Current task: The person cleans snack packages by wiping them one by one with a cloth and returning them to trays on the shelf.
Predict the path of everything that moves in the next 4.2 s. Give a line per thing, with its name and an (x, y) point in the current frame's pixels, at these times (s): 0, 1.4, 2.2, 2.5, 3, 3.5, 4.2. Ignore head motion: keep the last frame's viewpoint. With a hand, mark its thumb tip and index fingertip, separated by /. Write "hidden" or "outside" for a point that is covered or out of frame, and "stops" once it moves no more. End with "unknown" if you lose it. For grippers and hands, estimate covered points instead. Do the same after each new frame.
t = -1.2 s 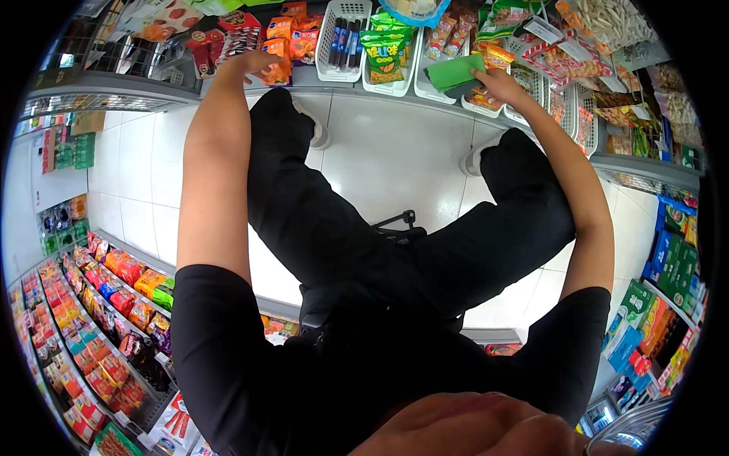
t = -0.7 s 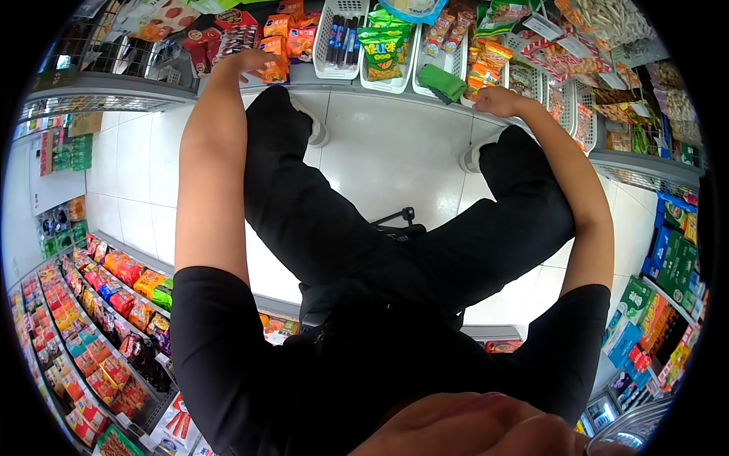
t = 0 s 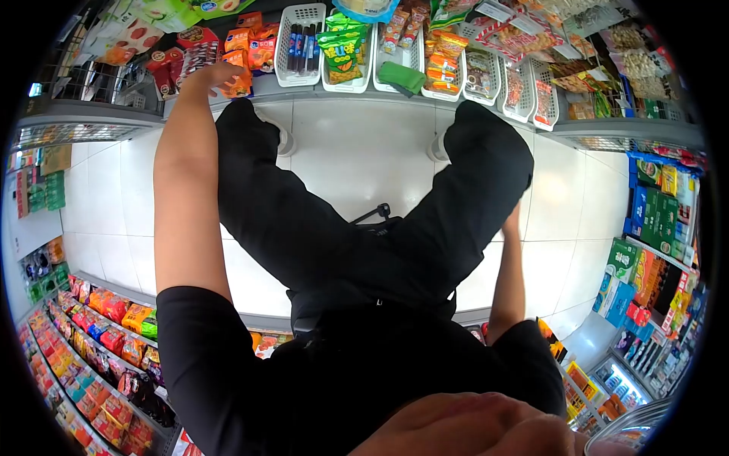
left hand: (244, 72)/(236, 73) (272, 84)/(264, 77) (270, 89)/(258, 84) (272, 89)/(261, 85) (275, 95)/(264, 88) stops
right hand: (500, 194)/(506, 181) (434, 316)/(434, 311) (442, 318)/(433, 313) (442, 321)/(436, 309) (435, 316)/(432, 307) (433, 314)/(433, 311) (454, 314)/(451, 317)

